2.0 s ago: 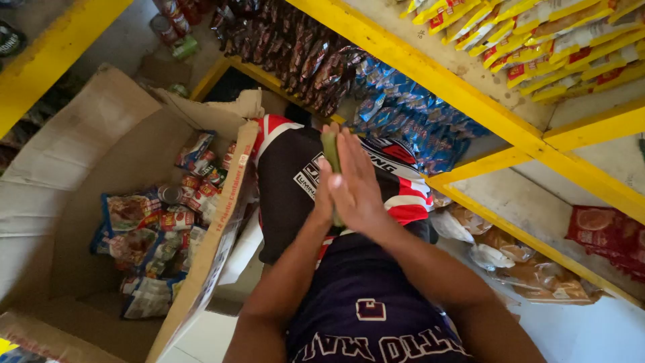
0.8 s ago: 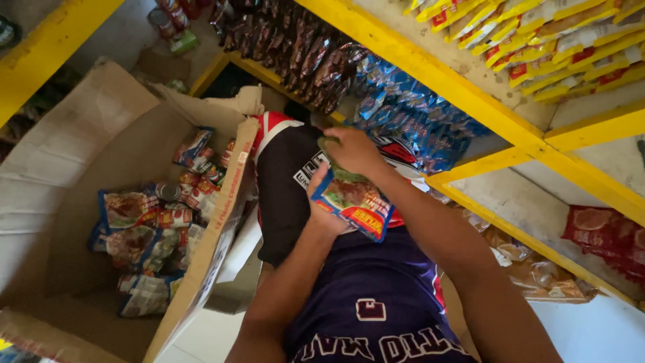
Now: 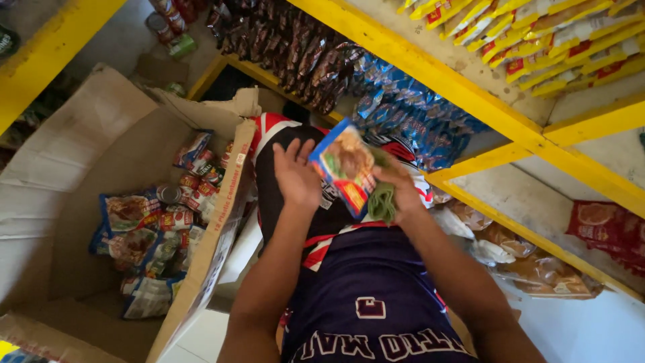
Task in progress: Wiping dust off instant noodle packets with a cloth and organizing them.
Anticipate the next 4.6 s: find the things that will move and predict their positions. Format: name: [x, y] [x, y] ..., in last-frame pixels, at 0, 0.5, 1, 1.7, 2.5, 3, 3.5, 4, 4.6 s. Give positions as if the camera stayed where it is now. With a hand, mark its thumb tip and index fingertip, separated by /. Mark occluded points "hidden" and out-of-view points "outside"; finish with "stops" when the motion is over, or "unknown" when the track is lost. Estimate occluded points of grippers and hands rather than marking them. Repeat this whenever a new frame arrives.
green cloth: [382, 192] [399, 177] [367, 184] [365, 179] [369, 150] [382, 177] [351, 187] [377, 145] [403, 156]
blue instant noodle packet: [346, 167] [332, 163] [341, 165] [340, 163] [323, 141] [317, 135] [321, 141] [326, 145] [333, 146]
left hand: [275, 147]/[298, 139] [323, 159]/[328, 153] [347, 171]/[349, 164] [345, 171]/[346, 163] [332, 156]/[327, 139] [318, 146]/[314, 132] [320, 150]/[315, 135] [329, 152]/[324, 138] [338, 159]/[334, 141]
right hand: [371, 172]/[360, 151] [408, 169]/[417, 149] [364, 159]/[372, 131] [363, 156]/[366, 132] [386, 134]/[392, 116] [385, 173]/[382, 175] [366, 202]/[357, 173] [376, 159]/[389, 138] [409, 154]/[422, 130]

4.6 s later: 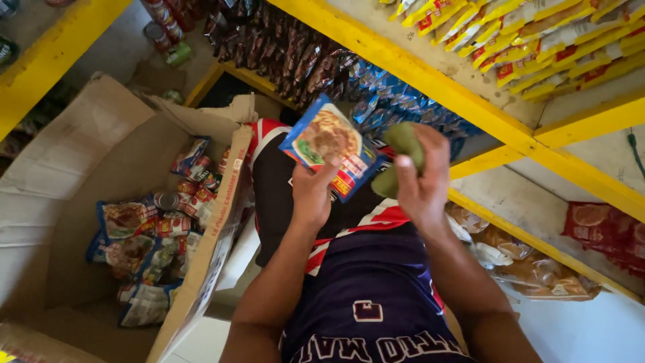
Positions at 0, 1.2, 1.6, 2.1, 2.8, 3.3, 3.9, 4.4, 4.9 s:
green cloth: [399, 156] [388, 150] [368, 170] [406, 156] [376, 134] [367, 134] [352, 168] [409, 179] [356, 178]
blue instant noodle packet: [331, 147] [346, 164] [332, 158] [331, 142] [337, 155] [337, 155] [331, 170] [335, 168] [337, 180]
left hand: [336, 160]/[331, 143] [348, 164]/[348, 152] [339, 157]/[335, 146] [321, 148]/[327, 135] [334, 162]/[340, 149] [343, 167]/[342, 150] [335, 170]/[336, 162] [331, 170]/[333, 157] [325, 179]/[345, 163]
right hand: [406, 154]/[417, 131] [416, 127]/[394, 116] [361, 168]/[371, 140] [418, 157]/[421, 141] [375, 156]/[380, 131] [375, 161]/[370, 144] [361, 160]/[358, 144] [423, 182]/[422, 160] [356, 199]/[366, 161]

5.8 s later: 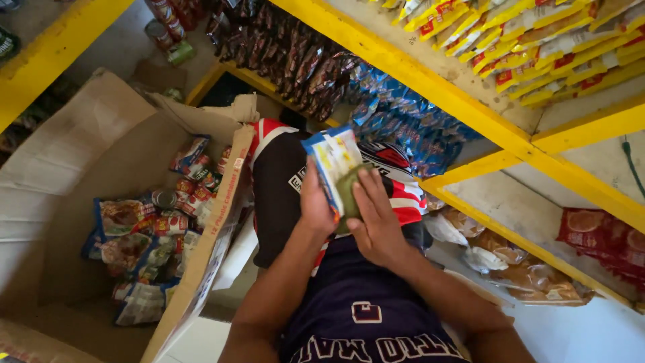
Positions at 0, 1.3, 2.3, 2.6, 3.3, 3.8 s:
green cloth: [350, 192] [329, 190] [337, 183] [368, 176] [348, 159] [351, 201]
blue instant noodle packet: [336, 169] [338, 162] [327, 173] [328, 180] [354, 206] [336, 183]
left hand: [308, 159]/[340, 146] [311, 154]/[345, 151] [318, 162]/[325, 141] [289, 162]/[334, 147] [335, 196]/[364, 185] [307, 167]/[349, 155]
right hand: [350, 219]/[359, 182] [337, 214]/[340, 180] [331, 173]/[335, 139] [364, 148]/[363, 132] [348, 157]/[345, 129] [349, 223]/[354, 188]

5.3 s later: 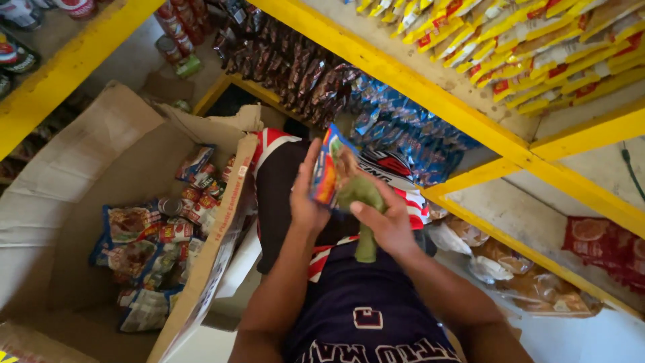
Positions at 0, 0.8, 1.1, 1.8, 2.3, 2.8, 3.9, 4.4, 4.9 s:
green cloth: [363, 207] [345, 157] [331, 188] [374, 220] [371, 210] [368, 129] [349, 138] [345, 149] [347, 140]
blue instant noodle packet: [336, 169] [338, 208] [333, 200] [335, 184] [349, 155] [344, 42] outside outside outside
left hand: [302, 164]/[321, 142] [318, 189]/[341, 175] [317, 180]/[343, 164] [307, 176]/[328, 162] [305, 182]/[301, 161] [335, 84]/[331, 70] outside outside outside
right hand: [357, 206]/[359, 174] [348, 174]/[346, 146] [334, 219]/[326, 195] [376, 187]/[352, 181] [366, 172]/[353, 158] [368, 113]/[363, 96] [352, 123]/[346, 128] [348, 130]/[341, 137] [348, 123]/[343, 129]

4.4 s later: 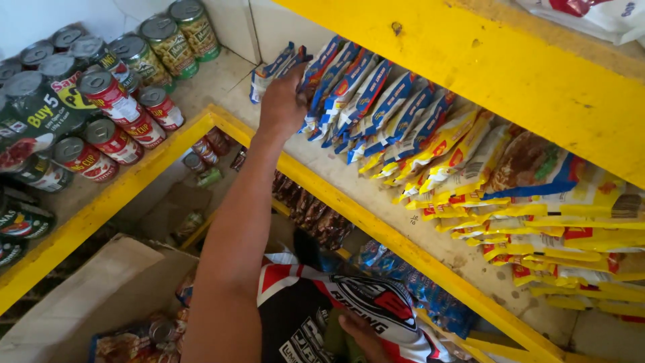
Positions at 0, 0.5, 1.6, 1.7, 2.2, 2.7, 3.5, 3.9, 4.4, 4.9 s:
green cloth: [341, 335] [341, 334] [347, 331] [347, 334] [398, 319] [383, 344] [391, 327] outside outside outside
blue instant noodle packet: [319, 67] [311, 67] [288, 86] [288, 86] hidden hidden hidden hidden hidden hidden
blue instant noodle packet: [193, 298] [193, 298] [193, 298] [193, 298] [193, 298] [210, 229] [195, 275] [295, 316] [338, 316] [333, 326]
left hand: [301, 95]/[308, 63] [287, 101]/[291, 56] [245, 123]/[248, 101] [219, 152]/[219, 135] [121, 278]/[123, 270] [179, 273]/[169, 251] outside/[108, 346] outside outside outside
right hand: [345, 315]/[339, 310] [343, 316]/[340, 311] [348, 311]/[346, 305] [348, 310]/[342, 311] [399, 305]/[375, 299] [395, 315]/[368, 309] [396, 298]/[373, 294] [398, 342]/[369, 332] outside/[329, 355] outside

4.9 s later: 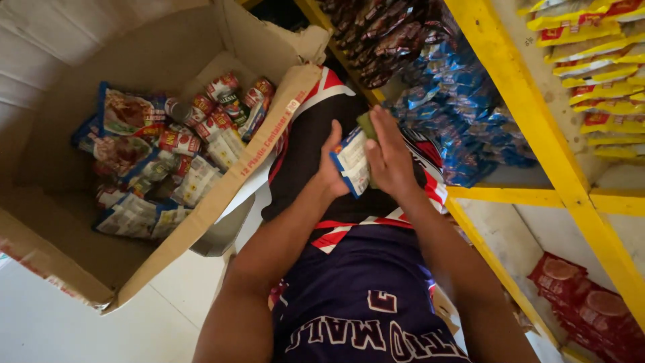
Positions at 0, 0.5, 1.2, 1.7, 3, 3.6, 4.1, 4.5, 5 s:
green cloth: [369, 131] [366, 157] [378, 144] [344, 155] [327, 144] [400, 130] [355, 136] [354, 140] [346, 143]
blue instant noodle packet: [354, 160] [357, 149] [355, 161] [356, 152] [361, 139] [356, 160] [345, 159] [349, 153] [359, 145]
left hand: [334, 122]/[374, 128] [328, 119]/[375, 127] [330, 121]/[377, 132] [322, 121]/[365, 134] [321, 122]/[354, 123] [335, 124]/[379, 133] [331, 123]/[371, 129] [334, 125]/[370, 126] [330, 133]/[354, 120]
right hand: [372, 142]/[376, 113] [363, 177]/[365, 150] [376, 133]/[385, 111] [345, 173]/[346, 147] [329, 160]/[331, 128] [410, 118]/[415, 103] [356, 156]/[364, 127] [346, 164]/[353, 133] [332, 171]/[341, 135]

